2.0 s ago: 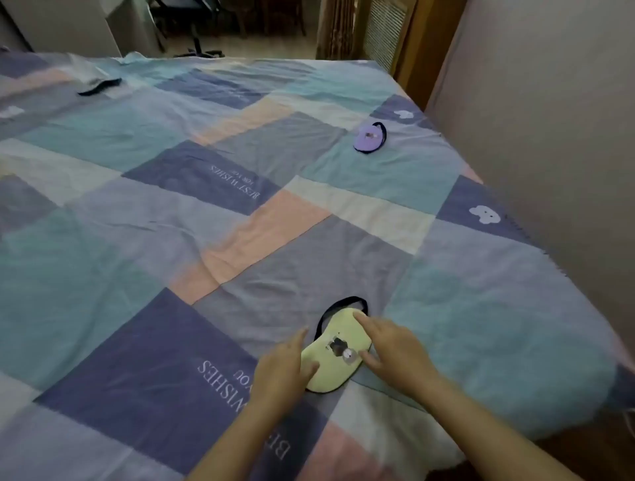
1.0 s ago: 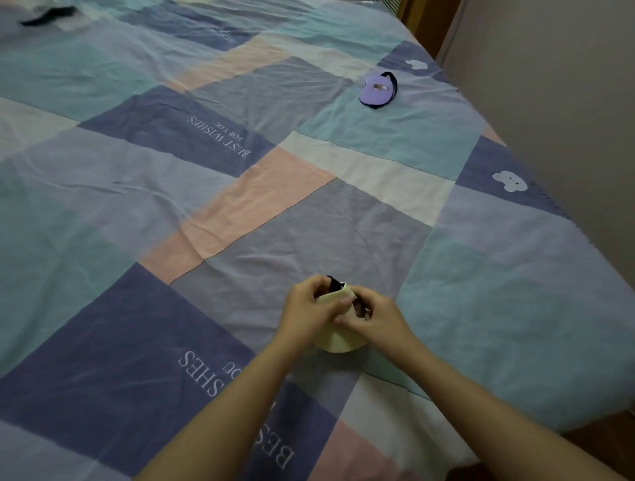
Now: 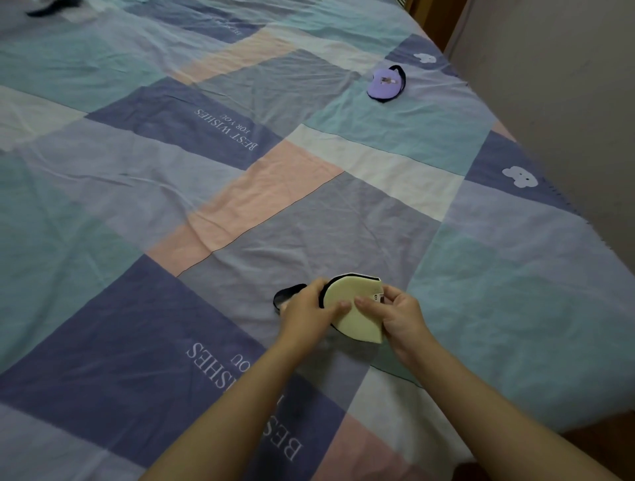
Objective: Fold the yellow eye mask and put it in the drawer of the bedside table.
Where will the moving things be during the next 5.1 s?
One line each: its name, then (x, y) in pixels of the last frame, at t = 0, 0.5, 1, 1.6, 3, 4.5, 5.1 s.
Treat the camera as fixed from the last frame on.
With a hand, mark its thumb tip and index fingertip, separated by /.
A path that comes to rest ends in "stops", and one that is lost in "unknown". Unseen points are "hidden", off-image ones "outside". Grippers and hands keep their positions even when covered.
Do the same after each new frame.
yellow eye mask: (353, 307) (336, 307) (335, 333) (305, 319) (319, 344) (330, 300) (305, 269)
left hand: (350, 299)/(338, 289) (330, 295)/(321, 293) (338, 314)/(342, 306) (299, 297)/(302, 293) (319, 319)/(326, 326) (329, 301)/(334, 293) (290, 259)/(297, 251)
right hand: (354, 302)/(358, 289) (346, 303)/(354, 293) (357, 269)/(360, 272) (367, 267)/(371, 282) (382, 242)/(356, 239) (341, 302)/(347, 239) (316, 317)/(361, 254)

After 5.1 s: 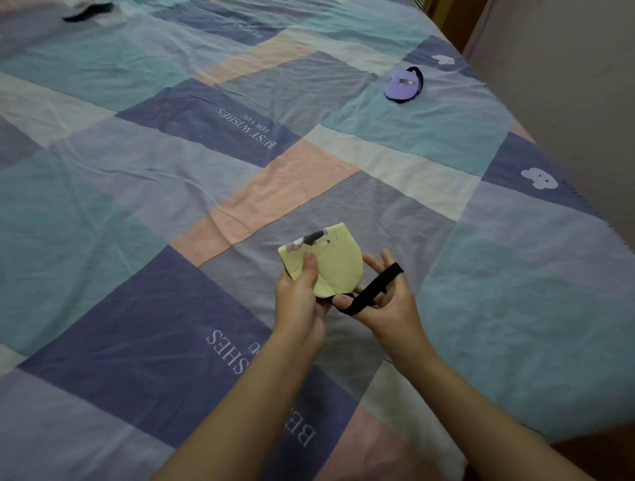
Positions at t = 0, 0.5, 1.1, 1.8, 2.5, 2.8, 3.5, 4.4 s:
yellow eye mask: (323, 261) (355, 288) (327, 289) (201, 273) outside hidden hidden outside
left hand: (310, 250)/(316, 244) (349, 271)/(355, 253) (334, 266)/(330, 267) (173, 292)/(173, 259) outside unknown
right hand: (335, 307)/(378, 248) (358, 288)/(352, 260) (326, 266)/(321, 269) (210, 268)/(206, 257) outside unknown

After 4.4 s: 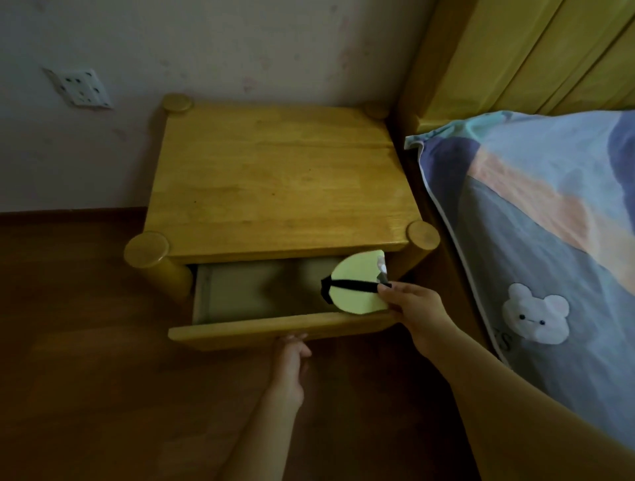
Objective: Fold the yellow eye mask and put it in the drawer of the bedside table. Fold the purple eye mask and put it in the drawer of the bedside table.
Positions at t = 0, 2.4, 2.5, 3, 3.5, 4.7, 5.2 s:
yellow eye mask: (357, 284) (381, 327) (381, 327) hidden hidden hidden hidden
wooden bedside table drawer: (284, 315) (331, 330) (331, 330) (331, 330) hidden hidden hidden
left hand: (308, 357)/(304, 336) (375, 305)/(364, 307) (442, 257)/(431, 263) outside outside outside outside
right hand: (377, 288)/(377, 287) (432, 306)/(420, 291) (499, 279)/(483, 265) outside outside outside outside

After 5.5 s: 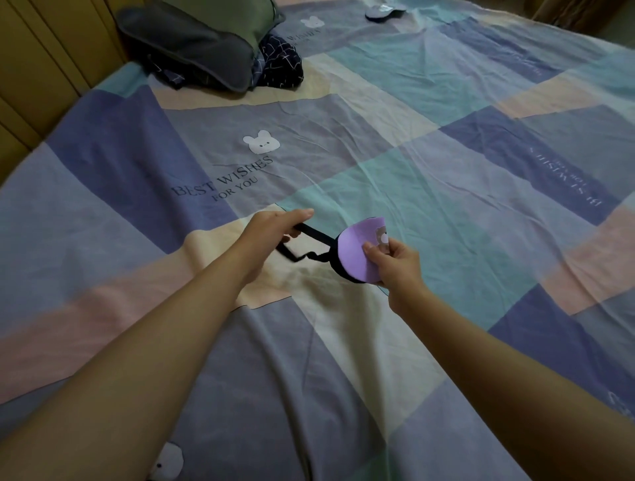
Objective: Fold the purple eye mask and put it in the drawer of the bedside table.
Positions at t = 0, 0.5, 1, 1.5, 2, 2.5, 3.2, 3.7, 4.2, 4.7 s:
purple eye mask: (361, 250) (363, 252) (381, 259) (360, 264) (344, 270) (351, 263) (247, 296) outside outside outside
left hand: (313, 210)/(305, 229) (290, 199)/(305, 180) (293, 179)/(309, 184) (354, 268)/(349, 236) (359, 249)/(339, 252) (352, 246)/(347, 238) (238, 284)/(232, 278) outside outside outside
right hand: (365, 245)/(370, 249) (367, 248)/(380, 260) (379, 257)/(387, 269) (363, 258)/(367, 267) (359, 244)/(362, 256) (369, 241)/(367, 248) (265, 283)/(263, 277) outside outside outside

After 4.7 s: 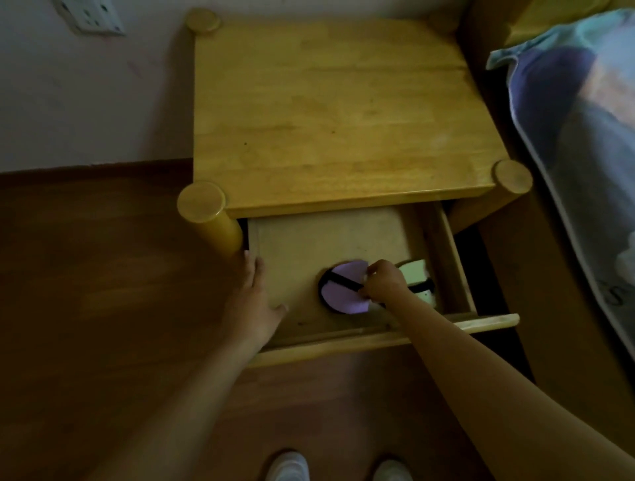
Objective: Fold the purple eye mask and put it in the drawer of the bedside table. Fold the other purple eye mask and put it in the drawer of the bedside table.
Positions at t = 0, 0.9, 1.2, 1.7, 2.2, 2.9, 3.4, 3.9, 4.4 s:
purple eye mask: (346, 287) (453, 316) (453, 316) hidden hidden hidden hidden hidden hidden
left hand: (289, 301)/(259, 252) outside unknown
right hand: (362, 284)/(371, 274) outside unknown

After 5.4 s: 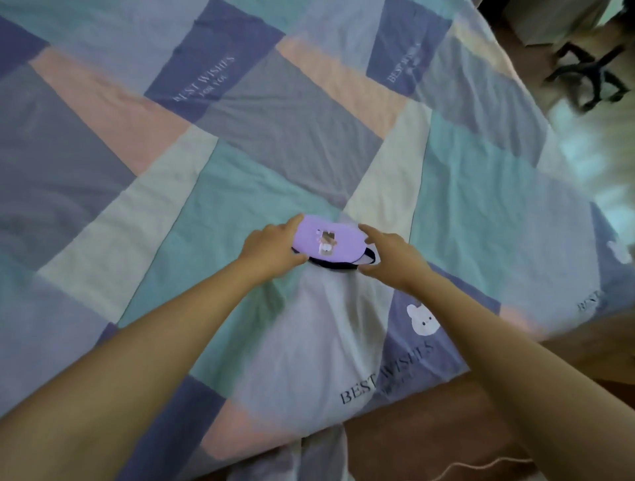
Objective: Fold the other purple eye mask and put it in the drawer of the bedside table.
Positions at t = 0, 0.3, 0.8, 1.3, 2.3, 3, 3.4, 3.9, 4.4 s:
purple eye mask: (329, 241) (329, 243) (327, 237) (313, 230) (330, 230) (321, 226) (333, 224) (327, 224) (295, 214)
left hand: (304, 254)/(300, 212) (313, 252)/(319, 214) (297, 231)/(309, 224) (310, 219)/(313, 217) (298, 259)/(293, 207) (295, 223)/(289, 215) (331, 236)/(334, 223) (321, 224)/(305, 214) (289, 212)/(287, 215)
right hand: (360, 265)/(361, 223) (345, 255)/(341, 222) (333, 246)/(339, 231) (336, 234)/(336, 219) (356, 223)/(349, 219) (347, 255)/(344, 235) (340, 240)/(329, 228) (337, 239)/(328, 232) (341, 229)/(337, 237)

